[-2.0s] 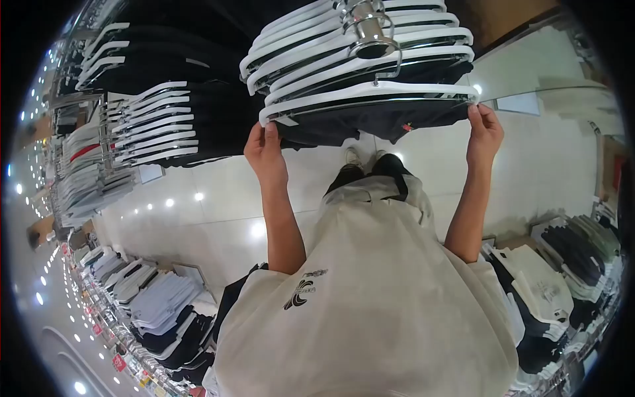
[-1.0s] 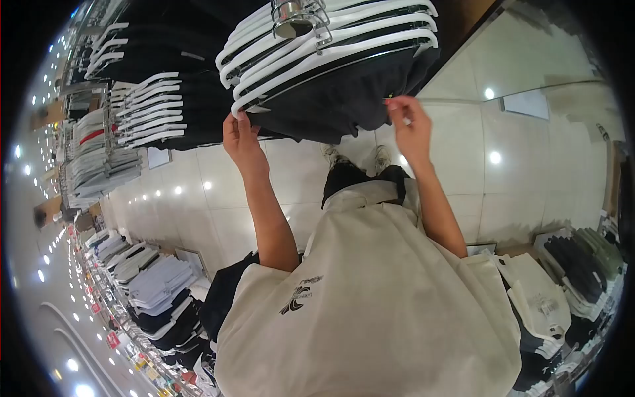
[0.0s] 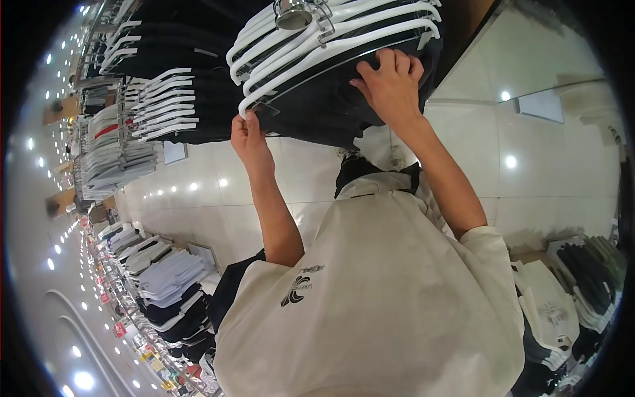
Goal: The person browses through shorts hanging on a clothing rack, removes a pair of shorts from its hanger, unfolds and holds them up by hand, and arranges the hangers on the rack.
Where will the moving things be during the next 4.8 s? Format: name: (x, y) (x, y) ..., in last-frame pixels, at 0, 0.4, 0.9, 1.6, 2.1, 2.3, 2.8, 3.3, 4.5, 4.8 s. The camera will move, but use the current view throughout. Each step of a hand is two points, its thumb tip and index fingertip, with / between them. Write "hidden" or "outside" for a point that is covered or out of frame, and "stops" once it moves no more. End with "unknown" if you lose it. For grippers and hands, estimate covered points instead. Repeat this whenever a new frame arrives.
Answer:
black shorts with red logo: (327, 101) (338, 86) (368, 88) (359, 89) (341, 98) (337, 99) (344, 94) (338, 95) (313, 132) (307, 131)
white clip hanger: (327, 52) (333, 51) (331, 55) (323, 55) (303, 60) (298, 62) (277, 65) (266, 63) stops
left hand: (247, 112)/(257, 110) (258, 114)/(262, 110) (280, 125)/(282, 122) (278, 132)/(259, 128) (283, 143)/(278, 132) (287, 147)/(284, 138) (271, 144)/(268, 141) (277, 143)/(275, 132) (280, 148)/(271, 158) (279, 149)/(264, 153)
right hand: (360, 81)/(360, 64) (329, 116)/(325, 94) (293, 129)/(301, 108) (272, 121)/(271, 109) (257, 113)/(260, 104) (253, 115)/(257, 105) (280, 123)/(274, 106) (303, 135)/(295, 116) (329, 116)/(338, 108) (328, 107)/(337, 94)

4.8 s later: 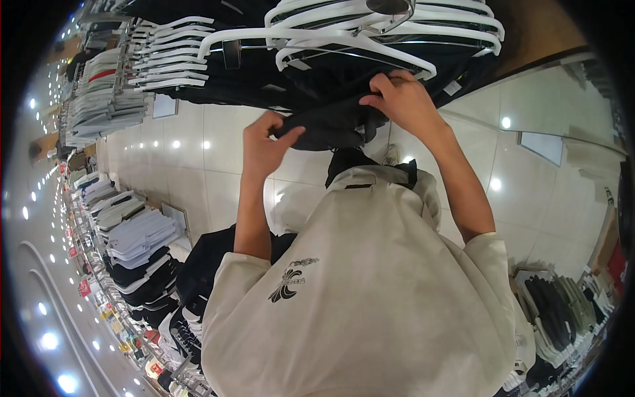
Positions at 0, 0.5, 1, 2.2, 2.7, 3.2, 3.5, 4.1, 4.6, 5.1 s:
black shorts with red logo: (335, 119) (311, 109) (307, 106) (337, 114) (342, 121) (311, 132) (348, 116) (379, 122) (387, 117) (388, 116)
white clip hanger: (349, 39) (349, 39) (349, 39) (358, 36) (382, 43) stops
left hand: (299, 130)/(282, 131) (279, 109)/(265, 90) (258, 98)/(248, 90) (265, 104)/(258, 97) (260, 126)/(255, 113) (201, 127)/(204, 108) (243, 110)/(237, 99) (285, 125)/(280, 120) (297, 109)/(294, 108) (308, 118)/(297, 114)
right hand: (364, 100)/(377, 89) (322, 108)/(325, 67) (341, 86)/(338, 71) (430, 79)/(434, 76) (440, 100)/(446, 90) (405, 111)/(399, 90) (445, 96)/(449, 84) (486, 103)/(483, 100) (489, 98)/(485, 90) (493, 82)/(488, 77)

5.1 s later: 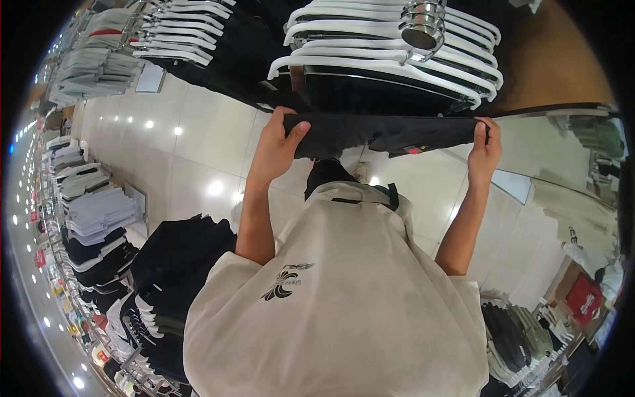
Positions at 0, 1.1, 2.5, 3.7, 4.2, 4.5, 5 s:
black shorts with red logo: (382, 134) (311, 150) (287, 137) (287, 126) (290, 132) stops
white clip hanger: (399, 67) (390, 67) (388, 69) (385, 72) (397, 86) (394, 82) (378, 72)
left hand: (308, 120)/(296, 115) (298, 130)/(296, 121) (275, 122)/(278, 117) (274, 119)/(279, 115) (277, 124)/(281, 120) (273, 123)/(279, 121) (267, 124)/(271, 118)
right hand: (481, 121)/(478, 116) (289, 80)/(304, 52) (292, 89)/(290, 76) (306, 89)/(304, 66) (310, 107)/(311, 85) (300, 96)/(303, 80) (279, 89)/(287, 77)

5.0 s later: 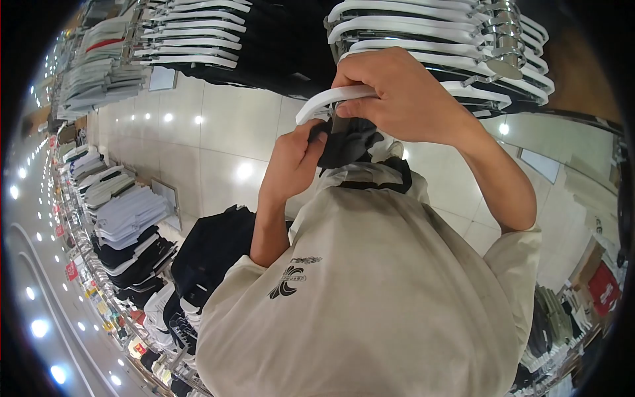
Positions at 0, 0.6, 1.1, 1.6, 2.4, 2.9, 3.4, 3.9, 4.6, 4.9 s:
black shorts with red logo: (349, 142) (351, 145) (354, 148) (356, 139) (359, 133) (354, 133) (428, 121) (452, 123) (474, 135) (477, 141)
white clip hanger: (449, 88) (454, 90) (452, 92) (451, 89) (443, 108) (439, 100) (443, 79) (463, 74) (467, 76) (458, 78)
left hand: (322, 137)/(323, 128) (326, 140)/(315, 129) (332, 130)/(317, 119) (318, 121)/(323, 101) (317, 114)/(321, 98) (309, 117)/(312, 100) (350, 92)/(350, 85) (371, 91)/(358, 79) (477, 92)/(515, 89) (463, 94)/(504, 93)
right hand: (344, 109)/(352, 93) (349, 120)/(355, 102) (353, 126)/(357, 111) (340, 111)/(348, 96) (411, 125)/(411, 116) (392, 113)/(388, 113) (484, 140)/(482, 133) (513, 146)/(513, 137) (522, 171)/(528, 162) (538, 167)/(541, 160)

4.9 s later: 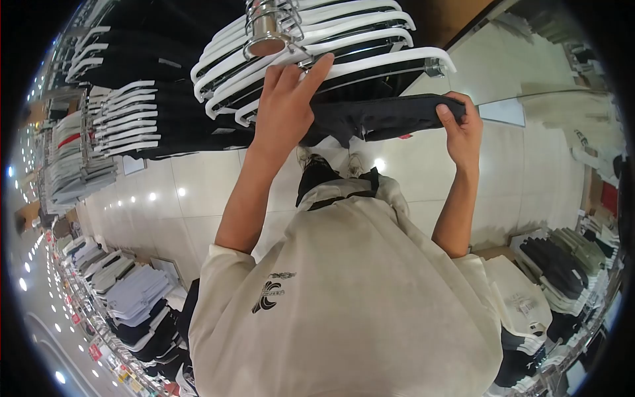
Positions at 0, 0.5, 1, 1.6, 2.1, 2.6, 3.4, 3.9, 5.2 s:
black shorts with red logo: (357, 117) (351, 119) (356, 122) (383, 128) (375, 126) (376, 125) (381, 120) (379, 125) (313, 102)
white clip hanger: (322, 71) (316, 72) (318, 78) (309, 76) (307, 79) (305, 79) (304, 79) (303, 84) (320, 73)
left hand: (297, 86)/(328, 59) (291, 90)/(322, 64) (306, 107)/(326, 71) (435, 87)/(433, 74) (436, 73)/(423, 61) (437, 78)/(425, 66) (438, 81)/(421, 67) (435, 81)/(417, 67) (226, 131)/(210, 117)
right hand: (439, 105)/(443, 96) (431, 90)/(432, 80) (433, 98)/(440, 89) (439, 106)/(444, 95) (446, 110)/(443, 102) (450, 100)/(447, 91) (453, 95)/(450, 88) (442, 94)/(453, 93) (250, 147)/(241, 121)

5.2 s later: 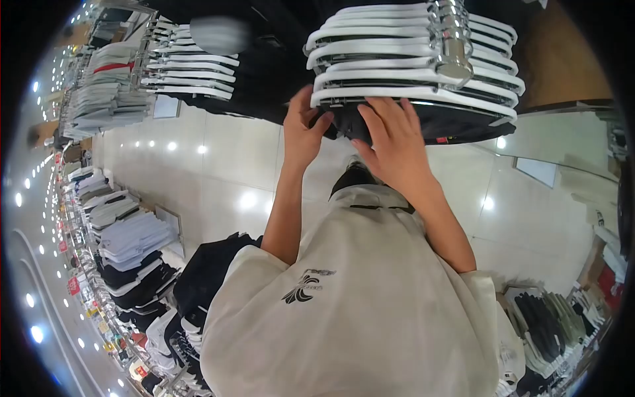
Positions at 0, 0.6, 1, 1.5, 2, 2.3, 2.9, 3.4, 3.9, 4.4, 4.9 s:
black shorts with red logo: (432, 123) (430, 125) (430, 128) (419, 119) (414, 120) (414, 118) (419, 120) (425, 119) (399, 114) (409, 117) (418, 123)
white clip hanger: (432, 94) (445, 114) (449, 116) (441, 109) (437, 103) (438, 103) (441, 104) (448, 102) (425, 99) (432, 98) (437, 107)
left hand: (325, 112)/(311, 90) (337, 131)/(322, 116) (343, 151)/(334, 138) (329, 140)/(325, 133) (313, 137)/(309, 134) (321, 134)/(319, 129) (321, 125)/(322, 122) (343, 126)/(342, 119) (292, 97)/(276, 77) (343, 82)/(331, 59) (354, 72)/(341, 50)
right hand: (360, 142)/(366, 113) (342, 140)/(354, 109) (341, 150)/(355, 116) (332, 141)/(339, 129) (326, 127)/(335, 117) (328, 128)/(335, 118) (328, 120)/(338, 111) (341, 124)/(352, 105) (512, 142)/(523, 131) (519, 144)/(510, 129) (511, 172)/(515, 170)

